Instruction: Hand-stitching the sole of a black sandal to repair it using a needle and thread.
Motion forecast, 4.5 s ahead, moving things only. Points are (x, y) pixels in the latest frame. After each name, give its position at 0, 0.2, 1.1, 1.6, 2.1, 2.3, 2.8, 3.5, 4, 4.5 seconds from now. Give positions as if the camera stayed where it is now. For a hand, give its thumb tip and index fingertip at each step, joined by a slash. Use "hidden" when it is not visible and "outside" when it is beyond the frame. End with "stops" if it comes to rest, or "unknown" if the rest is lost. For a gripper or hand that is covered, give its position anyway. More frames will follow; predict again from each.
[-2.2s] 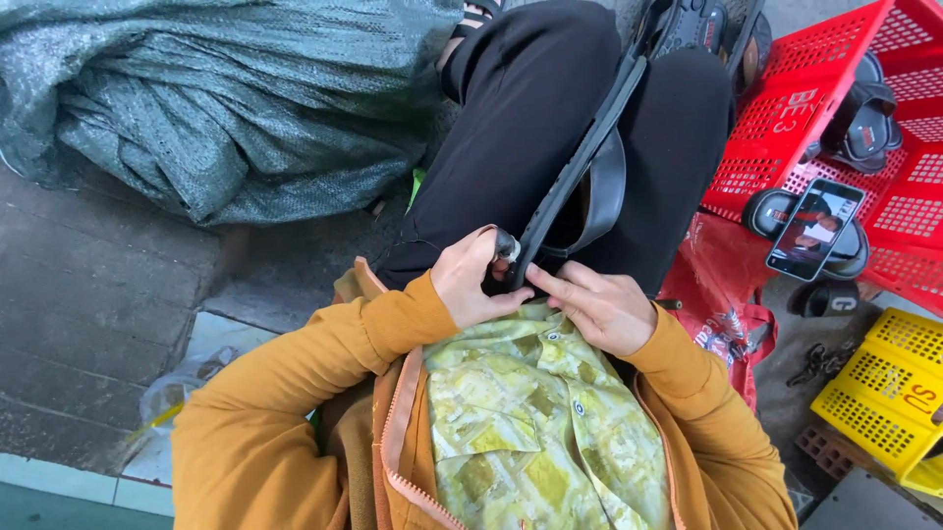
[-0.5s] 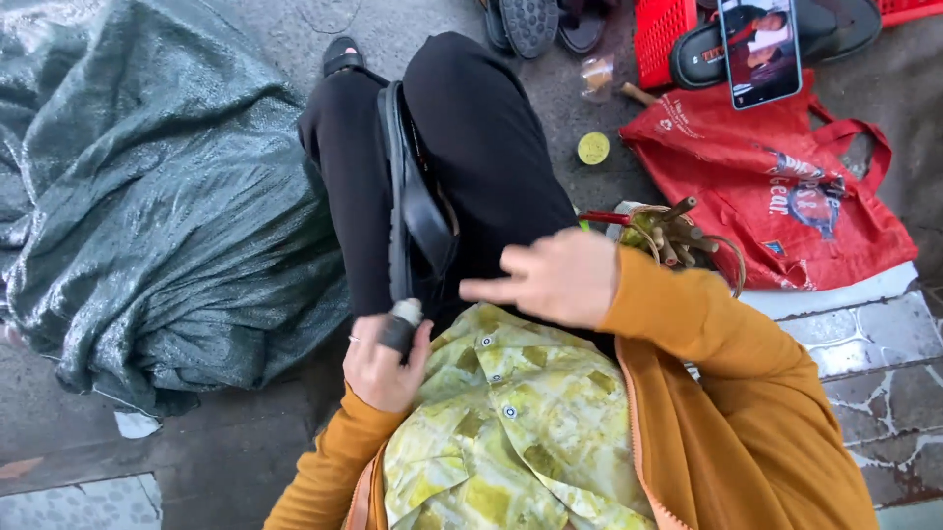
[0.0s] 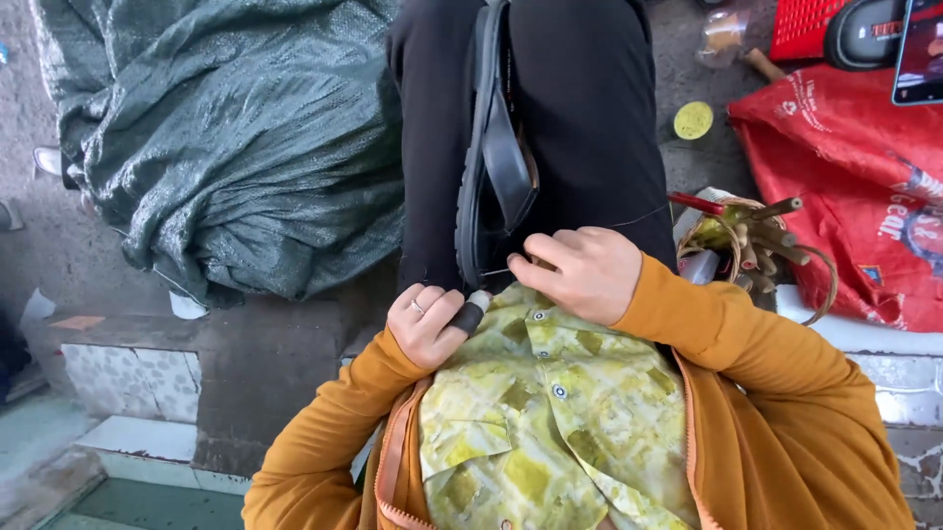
wooden-handled stitching awl: (530, 265) (533, 262) (528, 267) (525, 269) (527, 255) (523, 252) hidden hidden hidden (506, 257)
thin dark thread: (631, 221) (634, 220) (645, 194) (652, 180) (642, 179) (642, 179) (642, 179) hidden hidden hidden
left hand: (479, 308)/(473, 311) (474, 312)/(469, 311) (419, 279)/(425, 291) (481, 279)/(438, 270) (483, 293)/(441, 214) (478, 285)/(450, 227) (490, 288)/(467, 234) (496, 298)/(465, 254) (481, 279)/(452, 247) (476, 279)/(448, 235)
right hand: (529, 268)/(510, 259) (532, 267)/(514, 260) (531, 299)/(508, 288) (511, 272)/(497, 275) (526, 266)/(484, 248) (521, 266)/(475, 248) (514, 272)/(479, 259) (530, 277)/(506, 257) (511, 278)/(468, 261) (506, 274)/(465, 257)

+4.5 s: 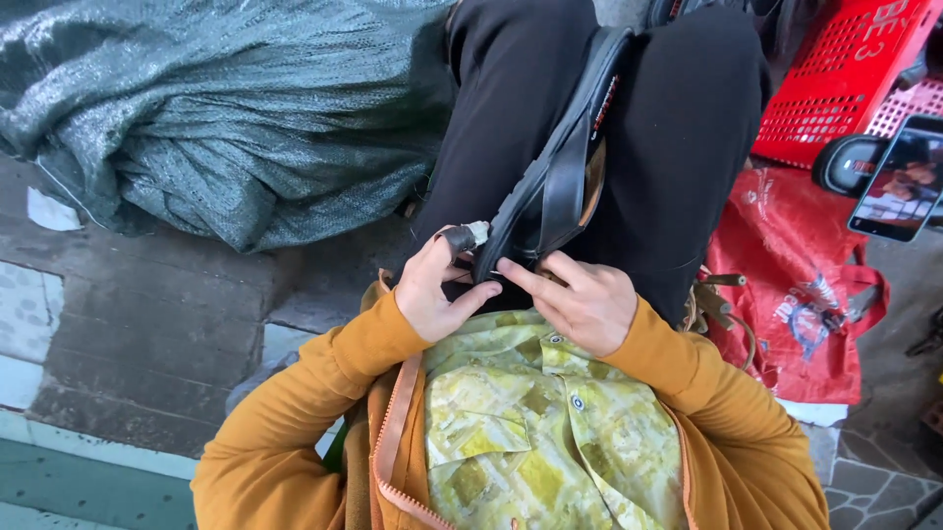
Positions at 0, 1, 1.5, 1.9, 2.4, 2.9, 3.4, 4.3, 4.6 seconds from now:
black flip-flop sandal: (563, 159) (576, 159) (569, 171) (557, 156) (569, 157) (569, 157) (569, 157) (561, 170) (555, 177)
wooden-handled stitching awl: (545, 274) (534, 278) (529, 280) (541, 293) (556, 309) (575, 307) (597, 305) (617, 292) (566, 302)
thin dark thread: hidden hidden hidden hidden hidden (658, 186) (771, 236) (781, 264) (785, 274)
left hand: (497, 287)/(480, 233) (518, 310)/(501, 252) (486, 284)/(490, 268) (498, 296)/(493, 258) (529, 300)/(500, 314) (523, 313)/(484, 287) (413, 238)/(461, 258) (517, 313)/(499, 226) (504, 319)/(491, 244)
right hand: (540, 291)/(501, 263) (530, 291)/(494, 271) (529, 294)/(526, 266) (557, 288)/(525, 263) (573, 316)/(543, 298) (817, 269)/(828, 236) (579, 299)/(564, 296) (591, 319)/(578, 289) (574, 311)/(548, 274)

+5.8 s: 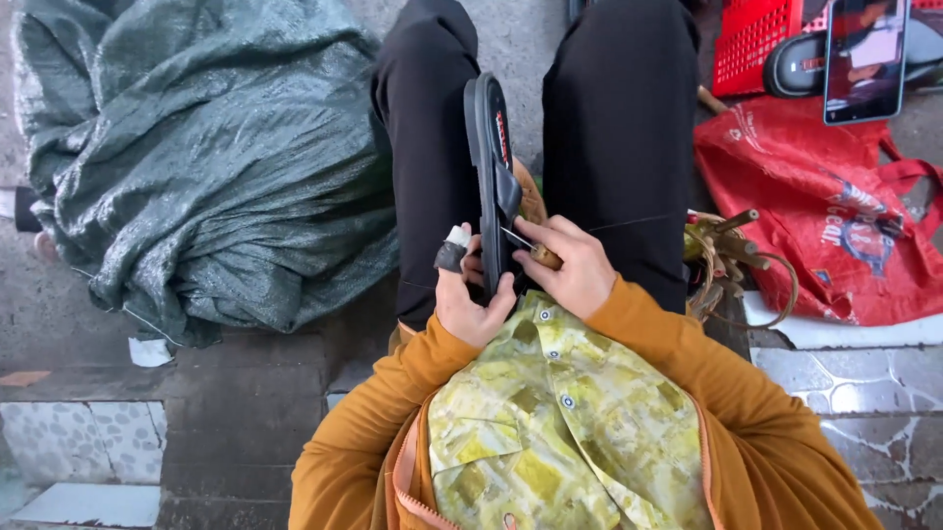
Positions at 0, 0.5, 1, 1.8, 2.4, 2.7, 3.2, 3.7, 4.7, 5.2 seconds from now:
black flip-flop sandal: (495, 180) (500, 179) (492, 184) (492, 177) (469, 187) (465, 187) (484, 181) (505, 175) (505, 175) (495, 178)
wooden-handled stitching awl: (541, 253) (560, 267) (515, 288) (528, 283) (489, 296) hidden hidden hidden hidden (507, 282)
thin dark thread: (634, 222) (634, 222) (634, 222) (634, 222) (532, 232) (529, 232) (572, 228) (511, 301) (575, 256) (599, 239)
left hand: (509, 278)/(460, 229) (502, 302)/(464, 232) (500, 314)/(459, 241) (491, 315)/(458, 237) (489, 323)/(443, 285) (473, 325)/(474, 316) (509, 308)/(478, 302) (492, 332)/(485, 333) (456, 225)/(475, 247) (493, 329)/(451, 249)
right hand: (518, 257)/(519, 224) (540, 293)/(536, 221) (535, 293)/(499, 278) (525, 298)/(485, 282) (508, 300)/(474, 283) (506, 305)/(491, 288) (561, 298)/(510, 291) (557, 308)/(544, 298) (534, 344)/(515, 339) (532, 290)/(492, 274)

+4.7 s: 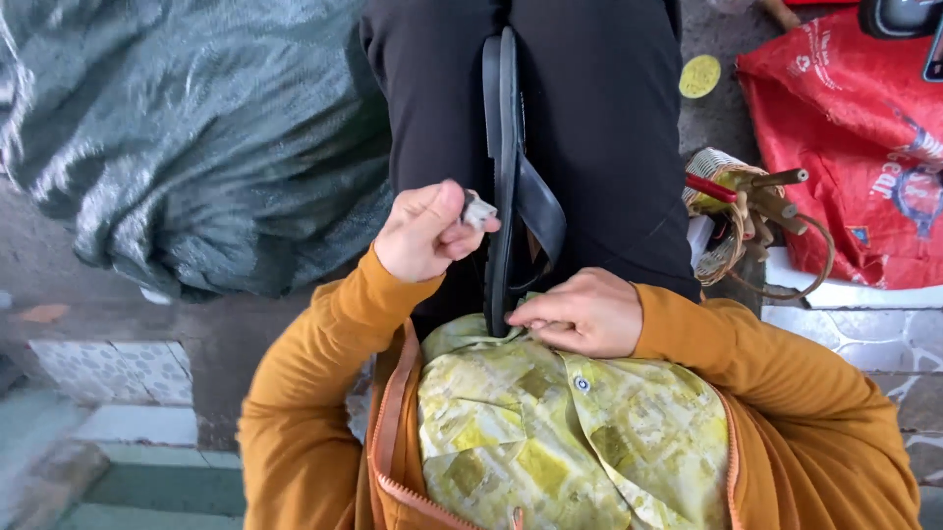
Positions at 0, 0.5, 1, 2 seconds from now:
black flip-flop sandal: (513, 184) (494, 160) (512, 160) (502, 176)
wooden-handled stitching awl: hidden (511, 276) (534, 274) (507, 288)
thin dark thread: (590, 243) (628, 214) (628, 214) (633, 223)
left hand: (450, 204)/(474, 230) (496, 319)/(448, 226) (491, 320)/(453, 231) (477, 305)/(478, 281)
right hand: (541, 338)/(520, 331) (541, 286)/(494, 264) (542, 290)/(494, 272) (520, 301)/(506, 278)

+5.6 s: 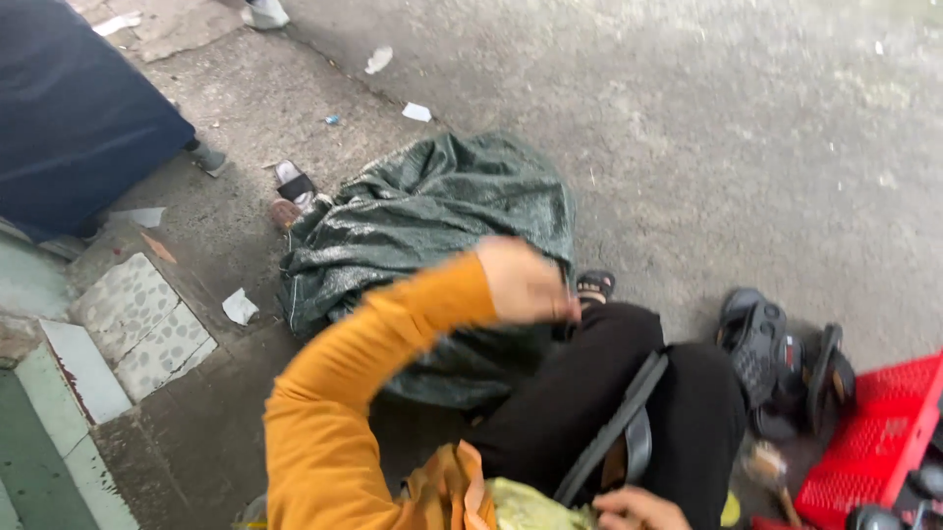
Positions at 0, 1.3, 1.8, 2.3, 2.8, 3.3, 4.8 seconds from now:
black flip-flop sandal: (619, 430) (654, 380) (661, 377) (651, 371) (655, 378) (659, 373) (674, 364)
wooden-handled stitching awl: hidden hidden (603, 458) (612, 456) (622, 453) hidden hidden
left hand: (564, 322)/(553, 318) (574, 457)/(575, 421) (582, 475)/(592, 414) (568, 452)/(577, 430) (578, 466)/(587, 413) (576, 462)/(587, 405) (590, 463)/(589, 439)
right hand: (611, 521)/(608, 504) (615, 474)/(593, 436) (609, 470)/(600, 436) (602, 464)/(605, 439) (645, 492)/(616, 448) (616, 474)/(592, 434) (629, 478)/(615, 449)

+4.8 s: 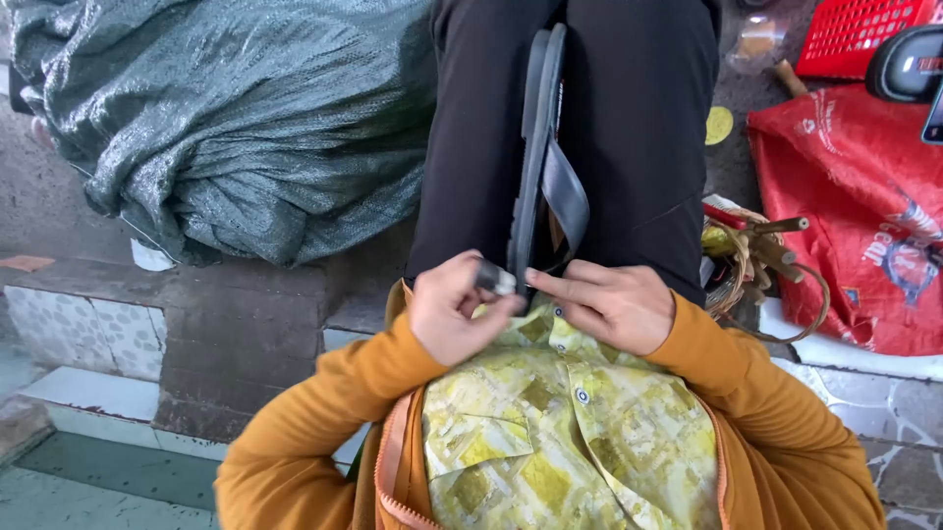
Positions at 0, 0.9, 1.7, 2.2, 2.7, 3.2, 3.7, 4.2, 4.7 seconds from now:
black flip-flop sandal: (545, 165) (564, 173) (564, 173) (493, 180) (462, 174) (465, 172) (453, 232) (454, 221) (462, 202)
wooden-handled stitching awl: hidden hidden (570, 309) (569, 259) (518, 245) (520, 246) (488, 295) (507, 271) (512, 258)
thin dark thread: hidden (635, 200) (689, 233) hidden hidden hidden hidden hidden hidden
left hand: (518, 305)/(505, 278) (521, 343)/(494, 322) (454, 168)/(471, 194) (443, 260)/(425, 173) (316, 134)/(391, 128) (309, 135)/(400, 125) (232, 89)/(327, 30) (248, 68)/(358, 9) (327, 85)/(413, 59)
right hand: (565, 298)/(537, 275) (912, 183)/(906, 184) (579, 325)/(556, 290) (528, 277)/(523, 218) (493, 254)/(470, 205) (493, 254)/(473, 205) (475, 318)/(457, 228) (480, 285)/(457, 218) (482, 268)/(459, 232)

